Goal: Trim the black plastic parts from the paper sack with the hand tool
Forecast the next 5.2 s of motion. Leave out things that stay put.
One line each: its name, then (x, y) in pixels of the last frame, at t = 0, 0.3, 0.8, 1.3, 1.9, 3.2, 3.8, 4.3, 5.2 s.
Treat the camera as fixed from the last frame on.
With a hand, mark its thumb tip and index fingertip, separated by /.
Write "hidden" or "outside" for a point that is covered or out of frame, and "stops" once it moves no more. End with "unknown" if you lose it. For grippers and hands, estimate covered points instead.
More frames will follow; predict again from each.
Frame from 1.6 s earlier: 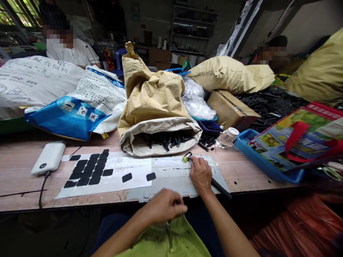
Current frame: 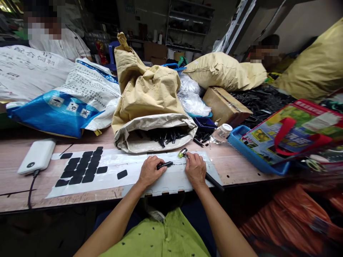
small mallet with yellow tip and black handle: (183, 153) (183, 153) (174, 159) (170, 161) (185, 155) (185, 153) (184, 152) (184, 152) (164, 160)
black plastic part: hidden hidden hidden hidden hidden (162, 145) (163, 161) (163, 161) (159, 161)
left hand: (165, 166)/(164, 164) (164, 165)/(165, 163) (164, 168)/(165, 165) (163, 169)/(165, 165) (164, 169)/(165, 166) (168, 145)/(162, 150) (162, 162)/(161, 160) stops
right hand: (188, 159)/(187, 154) (188, 159)/(187, 154) (180, 165)/(176, 159) (176, 167)/(171, 162) (191, 159)/(187, 154) (189, 157)/(187, 153) (189, 157)/(187, 153) (189, 157)/(187, 152) (171, 164)/(167, 159)

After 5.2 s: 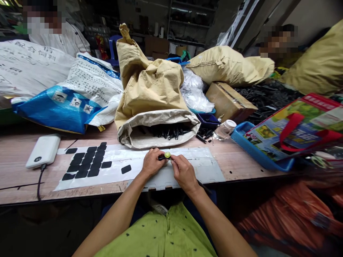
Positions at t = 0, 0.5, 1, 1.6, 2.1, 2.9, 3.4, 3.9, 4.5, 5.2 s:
small mallet with yellow tip and black handle: (168, 156) (178, 153) (184, 150) (184, 150) (184, 149) (184, 150) (184, 150) (184, 149) (170, 153) (186, 150)
black plastic part: (163, 157) (167, 157) (166, 157) (173, 204) hidden hidden hidden hidden hidden hidden
black plastic part: hidden hidden hidden hidden hidden (165, 149) (167, 156) stops
left hand: (167, 159)/(167, 156) (166, 159)/(167, 157) (165, 160)/(167, 157) (171, 206)/(172, 204) (164, 145)/(164, 144) (164, 151)/(166, 147) (169, 157)/(168, 155) stops
right hand: (176, 160)/(171, 154) (183, 158)/(179, 153) (190, 155)/(187, 150) (189, 154)/(187, 149) (189, 154)/(187, 150) (189, 155)/(187, 150) (189, 155)/(187, 150) (190, 155)/(187, 150) (176, 158)/(172, 153) (194, 154)/(189, 149)

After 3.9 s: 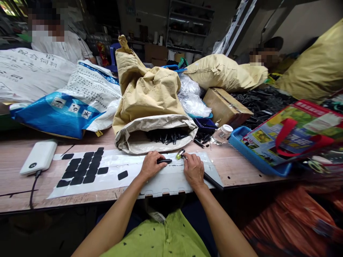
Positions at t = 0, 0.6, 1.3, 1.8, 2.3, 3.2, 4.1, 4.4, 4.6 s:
small mallet with yellow tip and black handle: (181, 154) (166, 158) (183, 155) (184, 154) (184, 154) (184, 154) (183, 153) (172, 157) (173, 156)
black plastic part: (165, 161) (162, 161) (164, 161) (172, 174) hidden hidden hidden hidden hidden
black plastic part: hidden hidden hidden hidden hidden (168, 151) (164, 161) stops
left hand: (166, 163)/(165, 160) (165, 163)/(166, 161) (165, 161)/(165, 160) (172, 176)/(173, 176) (170, 219)/(168, 214) (164, 152)/(164, 152) (165, 163)/(164, 160) stops
right hand: (187, 160)/(184, 155) (173, 163)/(168, 158) (190, 159)/(186, 154) (189, 159)/(187, 154) (189, 159)/(187, 155) (189, 160)/(187, 155) (187, 158)/(184, 152) (176, 162)/(172, 157) (177, 163)/(174, 158)

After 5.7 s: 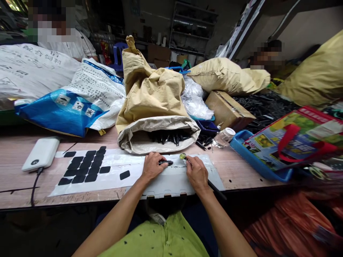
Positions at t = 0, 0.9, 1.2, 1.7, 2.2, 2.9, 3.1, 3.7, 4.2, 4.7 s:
small mallet with yellow tip and black handle: (183, 157) (182, 156) (183, 156) (182, 157) (183, 156) (182, 156) (182, 154) (174, 156) (186, 156) (183, 157)
black plastic part: (166, 163) (174, 216) hidden hidden hidden hidden hidden hidden hidden hidden
black plastic part: hidden hidden hidden hidden (156, 142) (165, 162) stops
left hand: (166, 163)/(166, 162) (173, 219)/(173, 217) (168, 218)/(168, 207) (153, 135)/(148, 138) (158, 144)/(155, 144) (167, 164)/(166, 161) (166, 165)/(166, 161) (166, 165)/(167, 161) (164, 165)/(166, 160) (165, 163)/(165, 161)
right hand: (189, 161)/(185, 156) (187, 161)/(186, 156) (187, 161)/(185, 156) (187, 161)/(185, 156) (187, 162)/(185, 157) (188, 161)/(186, 156) (187, 159)/(184, 154) (179, 162)/(175, 157) (190, 160)/(187, 155) (187, 162)/(185, 157)

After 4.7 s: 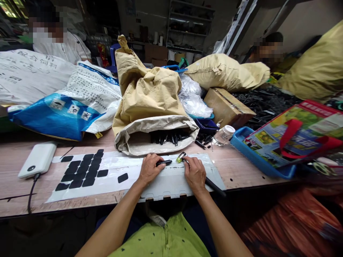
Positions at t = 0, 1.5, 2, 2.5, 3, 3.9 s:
small mallet with yellow tip and black handle: (182, 157) (182, 157) (182, 157) (171, 157) (169, 154) (180, 156)
black plastic part: hidden (155, 141) (165, 161) stops
left hand: (164, 164)/(164, 162) (156, 145)/(154, 144) (164, 163)/(163, 160) (164, 165)/(163, 161) stops
right hand: (186, 162)/(184, 157) (186, 162)/(184, 158) (187, 162)/(185, 157) (175, 162)/(171, 158) (172, 160)/(168, 155) (186, 160)/(183, 155)

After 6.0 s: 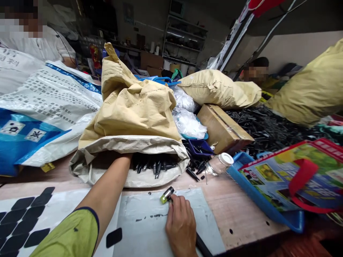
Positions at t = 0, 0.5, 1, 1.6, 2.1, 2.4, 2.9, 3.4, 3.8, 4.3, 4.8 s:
small mallet with yellow tip and black handle: (168, 195) (168, 195) (167, 194) (167, 194) (167, 196) (167, 195) (147, 210) (144, 209) (164, 199) (168, 194) (167, 195)
black plastic part: hidden hidden hidden hidden (129, 206) (134, 212) (137, 208) (138, 208) (138, 208) outside hidden
right hand: (173, 204)/(170, 197) (174, 204)/(170, 196) (172, 203)/(170, 197) (172, 204)/(171, 197) (171, 204)/(170, 197) (178, 211)/(177, 205) (158, 231)/(153, 217) (154, 231)/(148, 215) (173, 217)/(170, 205) (178, 209)/(175, 199) (178, 208)/(175, 199)

